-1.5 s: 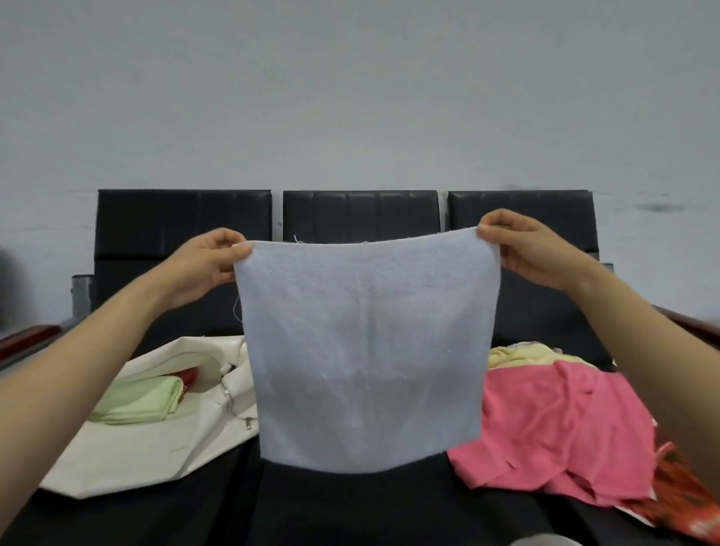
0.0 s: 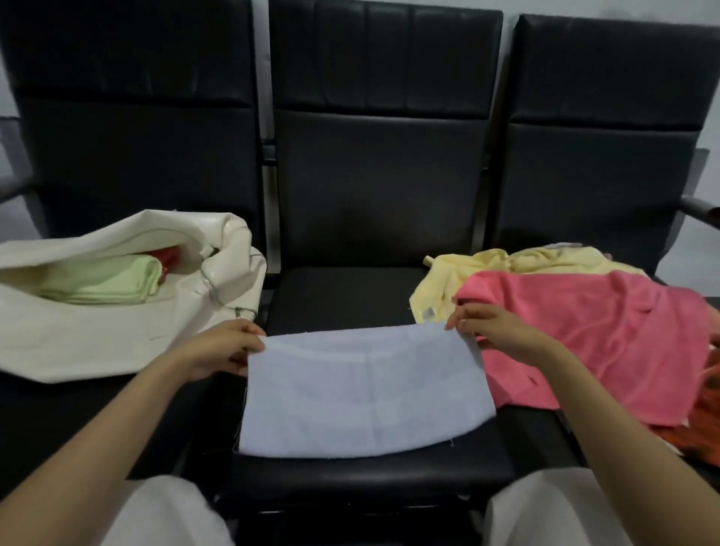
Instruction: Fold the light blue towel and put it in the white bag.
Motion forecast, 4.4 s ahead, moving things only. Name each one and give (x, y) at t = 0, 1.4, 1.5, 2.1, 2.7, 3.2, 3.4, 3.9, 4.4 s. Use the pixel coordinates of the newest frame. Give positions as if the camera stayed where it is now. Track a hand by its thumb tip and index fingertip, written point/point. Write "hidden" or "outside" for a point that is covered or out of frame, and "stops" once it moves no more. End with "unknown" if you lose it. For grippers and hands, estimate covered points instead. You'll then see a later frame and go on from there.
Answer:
light blue towel: (367, 392) (354, 370) (348, 363) (362, 359) (387, 360) (375, 362) (375, 362) (375, 362) (338, 375)
left hand: (263, 352)/(266, 346) (273, 356)/(267, 358) (268, 346)/(265, 343) (363, 301)/(367, 274) (384, 316)/(388, 303) (364, 347)/(356, 323) (354, 356)/(346, 331) (311, 363)/(301, 337) (303, 370)/(285, 369)
right hand: (459, 328)/(446, 333) (370, 383)/(367, 351) (367, 386)/(364, 348) (361, 345)/(364, 324) (420, 330)/(430, 310) (378, 349)/(381, 323) (370, 356)/(370, 329) (360, 355)/(372, 325) (364, 357)/(371, 356)

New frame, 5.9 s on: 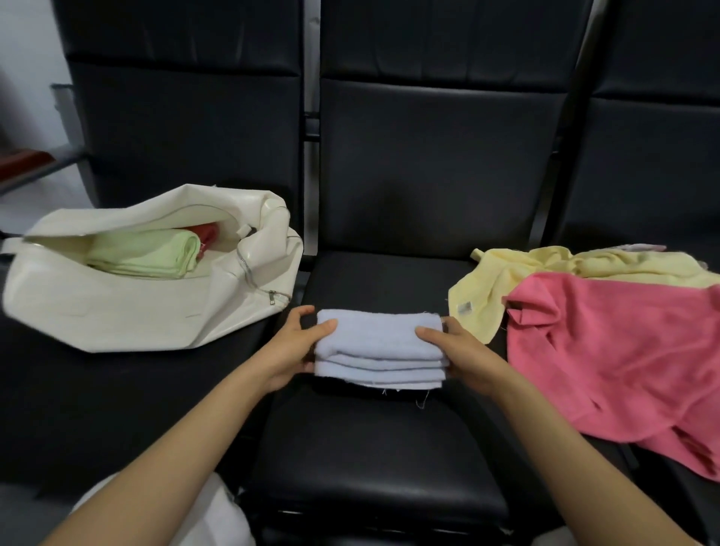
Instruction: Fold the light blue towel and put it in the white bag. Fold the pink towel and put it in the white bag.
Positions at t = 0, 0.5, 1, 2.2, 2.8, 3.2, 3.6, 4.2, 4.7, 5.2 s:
light blue towel: (379, 349) (364, 318) (178, 253) (145, 268) (152, 276) (164, 264) (127, 265) stops
pink towel: (621, 360) (621, 360) (621, 360) (621, 360) (621, 360) (621, 360) (621, 360) (621, 360) (671, 364) (669, 368)
white bag: (155, 279) (155, 279) (155, 279) (155, 279) (155, 279) (147, 276) (140, 275) (179, 280) stops
left hand: (338, 321)/(321, 305) (320, 325)/(332, 308) (126, 261)/(144, 259) (84, 252)/(91, 256) (151, 267)/(157, 266) (136, 250)/(149, 266) (184, 245)/(189, 248) (523, 288)/(515, 268) (580, 348)/(577, 303) (549, 314)/(541, 297)
right hand: (414, 329)/(418, 324) (402, 327)/(396, 310) (202, 246)/(191, 231) (151, 272)/(161, 255) (167, 288)/(190, 261) (168, 246)/(163, 255) (219, 255)/(216, 237) (562, 302)/(574, 272) (691, 350)/outside outside

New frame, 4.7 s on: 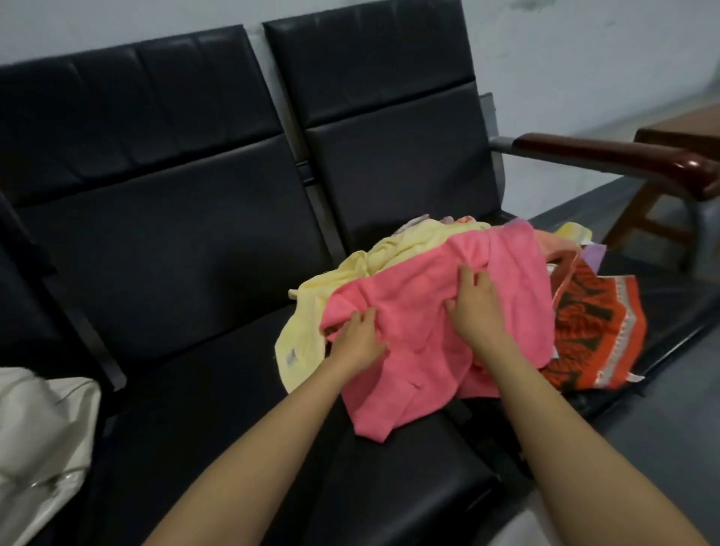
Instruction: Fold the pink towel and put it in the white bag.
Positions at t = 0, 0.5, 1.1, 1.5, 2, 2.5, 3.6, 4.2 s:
pink towel: (439, 321) (433, 327) (330, 387) (257, 458) (278, 483) (276, 482) (281, 413) (278, 425)
left hand: (388, 340)/(371, 301) (358, 322)/(348, 309) (207, 444)/(205, 456) (174, 515)/(178, 476) (163, 482)/(158, 464) (129, 450)/(126, 459) (137, 393)/(108, 364) (125, 474)/(120, 484)
right hand: (451, 299)/(464, 270) (449, 267)/(452, 267) (269, 361)/(265, 359) (254, 417)/(246, 403) (281, 409)/(276, 399) (301, 392)/(307, 380) (270, 311)/(289, 286) (318, 372)/(322, 373)

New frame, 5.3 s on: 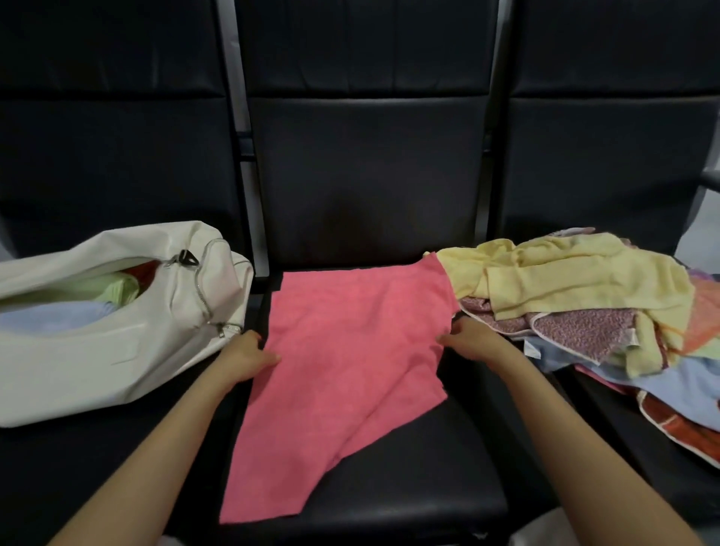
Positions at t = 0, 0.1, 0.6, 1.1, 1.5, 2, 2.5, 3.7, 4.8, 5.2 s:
pink towel: (343, 371) (343, 372) (360, 363) (371, 338) (369, 328) (371, 324) (366, 323) (379, 442) (375, 391) (372, 378)
left hand: (280, 359)/(261, 346) (275, 367)/(255, 360) (273, 349)/(265, 344) (274, 319)/(253, 284) (319, 388)/(312, 378) (285, 366)/(279, 362) (258, 374)/(275, 361) (230, 345)/(227, 340) (281, 317)/(274, 309) (274, 307)/(270, 294)
right hand: (439, 338)/(444, 336) (436, 343)/(449, 343) (449, 318)/(462, 308) (464, 298)/(472, 268) (456, 347)/(451, 343) (480, 343)/(480, 348) (485, 340)/(482, 342) (538, 298)/(503, 309) (422, 286)/(425, 281) (450, 269)/(450, 257)

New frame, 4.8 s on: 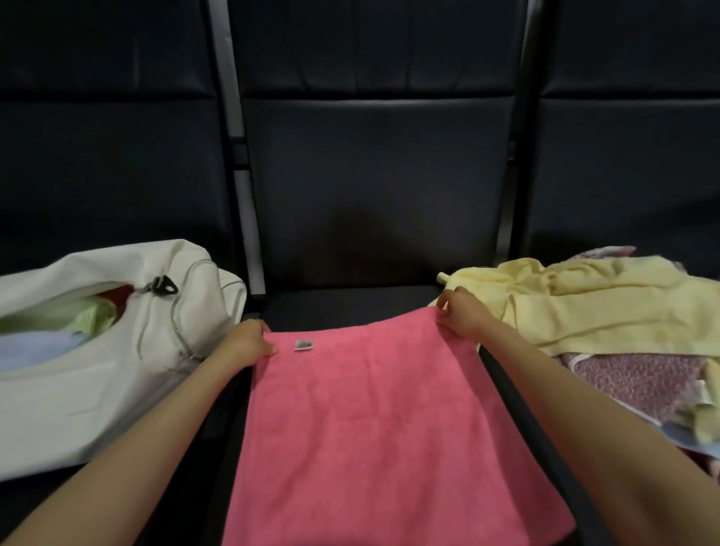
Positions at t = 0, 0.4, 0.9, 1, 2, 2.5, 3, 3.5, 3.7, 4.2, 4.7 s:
pink towel: (382, 439) (380, 437) (439, 502) (445, 530) (408, 441) (417, 464) (394, 250) outside (377, 539) (383, 492) (378, 493)
left hand: (275, 349)/(268, 338) (265, 344)/(260, 330) (217, 369)/(207, 365) (198, 395)/(186, 384) (109, 264)/(160, 272) (128, 238)/(145, 235) (166, 222)/(178, 189) (194, 470)/(224, 465) (212, 466)/(238, 459) (259, 433)/(272, 424) (266, 456)/(256, 450)
right hand: (438, 313)/(440, 307) (474, 301)/(475, 287) (617, 287)/(618, 280) (646, 293)/(659, 292) outside/(685, 264) (711, 185)/(684, 192) (641, 192)/(613, 175) (553, 453)/(536, 467) (530, 455)/(519, 467) (519, 434)/(504, 448) (442, 484)/(440, 454)

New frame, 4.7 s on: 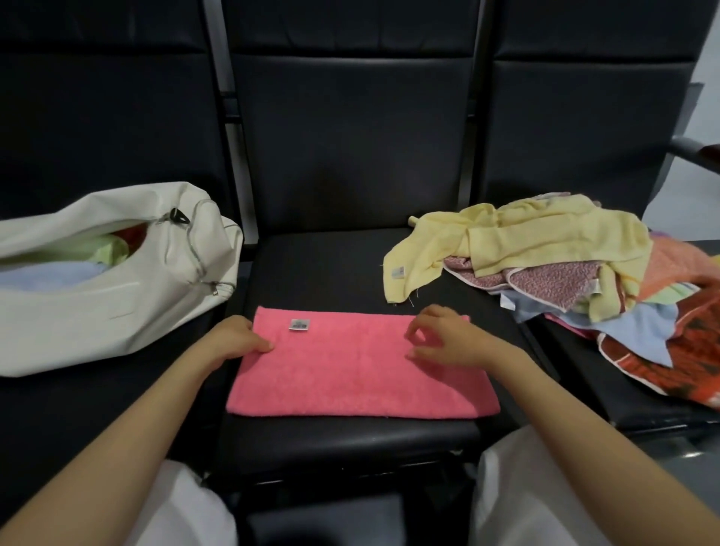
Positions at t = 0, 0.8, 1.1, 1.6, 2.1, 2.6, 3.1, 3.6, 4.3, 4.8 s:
pink towel: (360, 365) (375, 333) (396, 342) (395, 340) (333, 355) (333, 354) (336, 333) (336, 307) (335, 296) (316, 297)
left hand: (272, 348)/(263, 345) (368, 277)/(374, 247) (424, 309)/(421, 281) (377, 311)/(377, 297) (320, 343)/(313, 315) (285, 346)/(267, 330) (299, 328)/(284, 322) (300, 324)/(293, 272) (293, 296)/(280, 277) (278, 296)/(277, 268)
right hand: (407, 353)/(406, 338) (405, 300)/(398, 291) (435, 297)/(423, 297) (411, 296)/(411, 283) (338, 339)/(337, 308) (356, 336)/(387, 331) (365, 319)/(369, 308) (369, 314)/(365, 277) (373, 291)/(372, 281) (350, 294)/(346, 285)

